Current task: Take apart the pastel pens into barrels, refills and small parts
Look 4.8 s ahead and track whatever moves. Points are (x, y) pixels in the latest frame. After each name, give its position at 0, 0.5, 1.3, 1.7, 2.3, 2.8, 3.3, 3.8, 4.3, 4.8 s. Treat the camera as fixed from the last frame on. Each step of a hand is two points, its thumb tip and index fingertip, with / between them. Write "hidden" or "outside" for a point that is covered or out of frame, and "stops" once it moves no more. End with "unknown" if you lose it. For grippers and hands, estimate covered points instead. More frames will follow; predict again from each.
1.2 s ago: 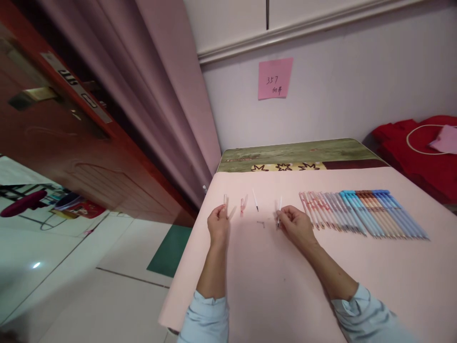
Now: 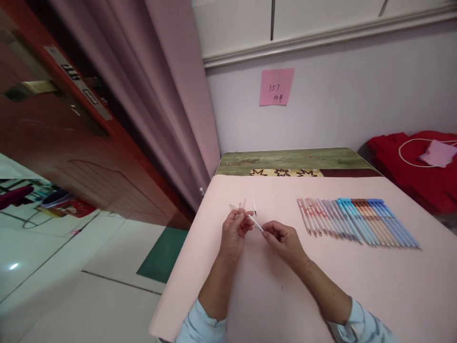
pale pink pen upper barrel: (236, 210) (242, 209) (242, 209) (206, 207) (202, 211) (202, 210) (199, 212) (207, 208) (225, 210) (229, 210)
white pen refill: (256, 223) (253, 220) (254, 221) (220, 210) (216, 208) (213, 208) (210, 211) (219, 211) (242, 215) (244, 215)
translucent pen lower barrel: hidden hidden hidden (229, 216) (229, 216) (229, 216) (226, 219) (258, 205) (264, 220) (283, 215)
left hand: (245, 213)/(245, 214) (251, 217)/(251, 215) (252, 216)/(250, 218) (212, 208)/(213, 206) (207, 211)/(207, 208) (205, 211)/(206, 208) (204, 213)/(203, 210) (212, 210)/(211, 209) (234, 211)/(234, 212) (234, 212)/(236, 210)
right hand: (264, 233)/(262, 234) (263, 231)/(261, 228) (264, 230)/(266, 225) (286, 214)/(284, 216) (283, 218)/(282, 220) (250, 216)/(250, 219) (231, 219)/(228, 220) (258, 207)/(259, 206) (273, 216)/(274, 221) (290, 211)/(283, 209)

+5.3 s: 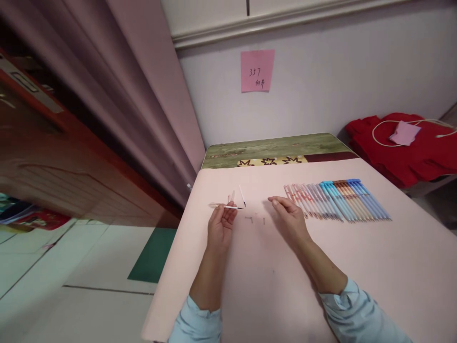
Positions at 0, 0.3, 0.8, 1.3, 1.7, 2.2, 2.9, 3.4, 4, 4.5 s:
pale pink pen upper barrel: (216, 205) (213, 206) (214, 207) (216, 206) (226, 207) (230, 206) (225, 206) (230, 206) stops
translucent pen lower barrel: (270, 202) (260, 207) (252, 212) (253, 215) (251, 216) (252, 215) (248, 214) (250, 215) stops
left hand: (222, 205)/(225, 205) (223, 205)/(224, 206) (224, 205)/(226, 207) (229, 205)/(229, 208) (237, 208)/(237, 209) (243, 210)/(243, 210) (238, 208)/(238, 209) (241, 210)/(242, 211) stops
right hand: (276, 201)/(271, 201) (270, 208)/(267, 205) (260, 217)/(259, 214) (257, 219)/(258, 214) (253, 222)/(257, 219) (259, 215)/(260, 228) (257, 218)/(259, 223) (258, 217)/(257, 226) (253, 222)/(256, 221) (253, 222)/(257, 224)

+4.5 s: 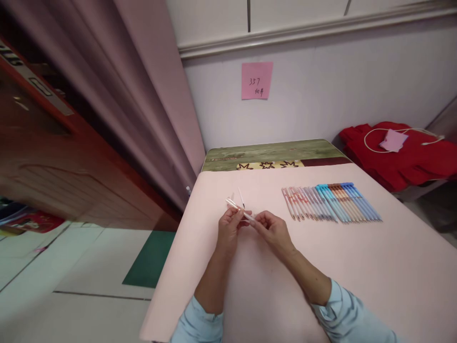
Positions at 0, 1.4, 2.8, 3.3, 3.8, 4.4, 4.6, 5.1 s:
pale pink pen upper barrel: (233, 204) (281, 193) stops
translucent pen lower barrel: (250, 218) (286, 204) (287, 210) stops
pink patterned pen upper barrel: hidden (229, 204) (210, 202) (217, 203) (217, 203) (220, 204) (216, 205) (209, 205)
white pen refill: (241, 198) (241, 198) (246, 195) (235, 214) (237, 217) (233, 212) (230, 212) (226, 208)
left hand: (243, 211)/(244, 212) (224, 209)/(221, 209) (215, 204)/(216, 203) (223, 204)/(223, 204) (224, 205)/(223, 205) (228, 206)/(228, 206) (224, 206)/(224, 207) (216, 205)/(216, 205)
right hand: (252, 222)/(256, 224) (291, 208)/(292, 211) (249, 203)/(253, 201) (245, 226)/(247, 228) (247, 229)/(248, 230) (238, 216)/(245, 215) (236, 212)/(242, 213) (237, 202)/(244, 203)

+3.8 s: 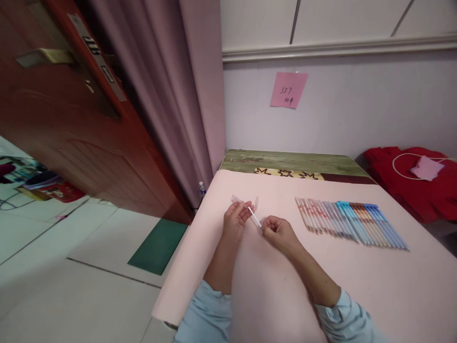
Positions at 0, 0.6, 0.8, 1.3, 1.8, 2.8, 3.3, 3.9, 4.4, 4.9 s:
pink patterned pen upper barrel: (237, 200) (239, 201) (236, 201) (228, 201) (231, 200) (247, 202) stops
white pen refill: (255, 217) (252, 212) (248, 211) (243, 207) (247, 207) (262, 211) hidden hidden hidden hidden
translucent pen lower barrel: (257, 202) (257, 202) (257, 202) (256, 200) (271, 220) (275, 219) (274, 217) (272, 217) stops
left hand: (244, 203)/(242, 203) (248, 205)/(247, 205) (244, 204)/(243, 205) (234, 202)/(235, 202) (237, 202)/(237, 203) (257, 205)/(254, 207) stops
right hand: (264, 230)/(265, 232) (259, 216)/(264, 216) (257, 211)/(260, 214) (254, 202)/(260, 205) (273, 221)/(273, 223) (271, 220)/(271, 220) (272, 220)/(276, 214) (273, 221)/(275, 222) (274, 219)/(274, 224) (274, 220)/(273, 221)

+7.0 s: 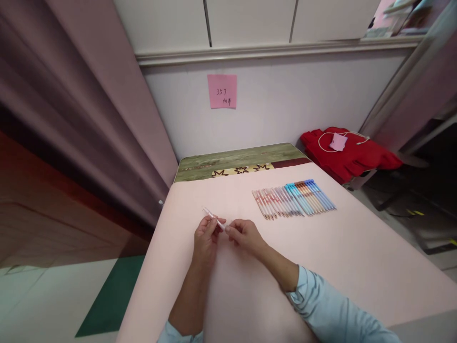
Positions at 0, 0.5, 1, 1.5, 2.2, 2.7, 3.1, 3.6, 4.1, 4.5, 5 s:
pink patterned pen upper barrel: (210, 213) (215, 214) (252, 198) stops
translucent pen lower barrel: (224, 227) (230, 229) (258, 211) stops
small metal pen spring: hidden hidden (240, 227) (240, 229) (230, 227) hidden hidden hidden hidden hidden hidden
left hand: (217, 219)/(216, 220) (222, 219)/(221, 219) (217, 222)/(215, 220) (225, 232)/(226, 223) (225, 228)/(227, 224) (227, 227)/(229, 229) (224, 246)/(227, 247) (223, 267)/(227, 266) (215, 270)/(218, 265) (220, 270)/(223, 270) (214, 274)/(222, 269)
right hand: (226, 228)/(229, 235) (229, 227)/(233, 231) (257, 210)/(257, 208) (246, 228)/(239, 217) (233, 224)/(229, 223) (231, 225)/(229, 227) (231, 243)/(229, 244) (232, 260)/(229, 261) (237, 258)/(230, 255) (235, 263)/(231, 264) (235, 271)/(228, 264)

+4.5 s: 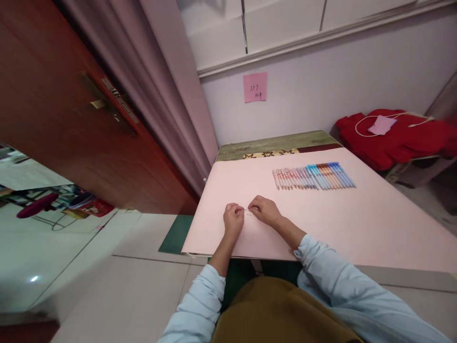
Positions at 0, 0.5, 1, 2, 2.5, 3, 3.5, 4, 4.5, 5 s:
left hand: (242, 211)/(244, 211) (238, 212)/(243, 210) (241, 212)/(243, 211) (239, 210)/(243, 207) (240, 208)/(243, 208) (240, 208)/(242, 208) (246, 186)/(238, 165) (247, 165)/(244, 138) (249, 161)/(245, 135) (239, 185)/(237, 173)
right hand: (252, 208)/(249, 209) (252, 212)/(248, 208) (251, 210)/(249, 210) (253, 209)/(248, 209) (252, 208)/(248, 209) (251, 207)/(249, 209) (261, 180)/(266, 157) (276, 157)/(271, 128) (283, 156)/(278, 124) (280, 172)/(281, 170)

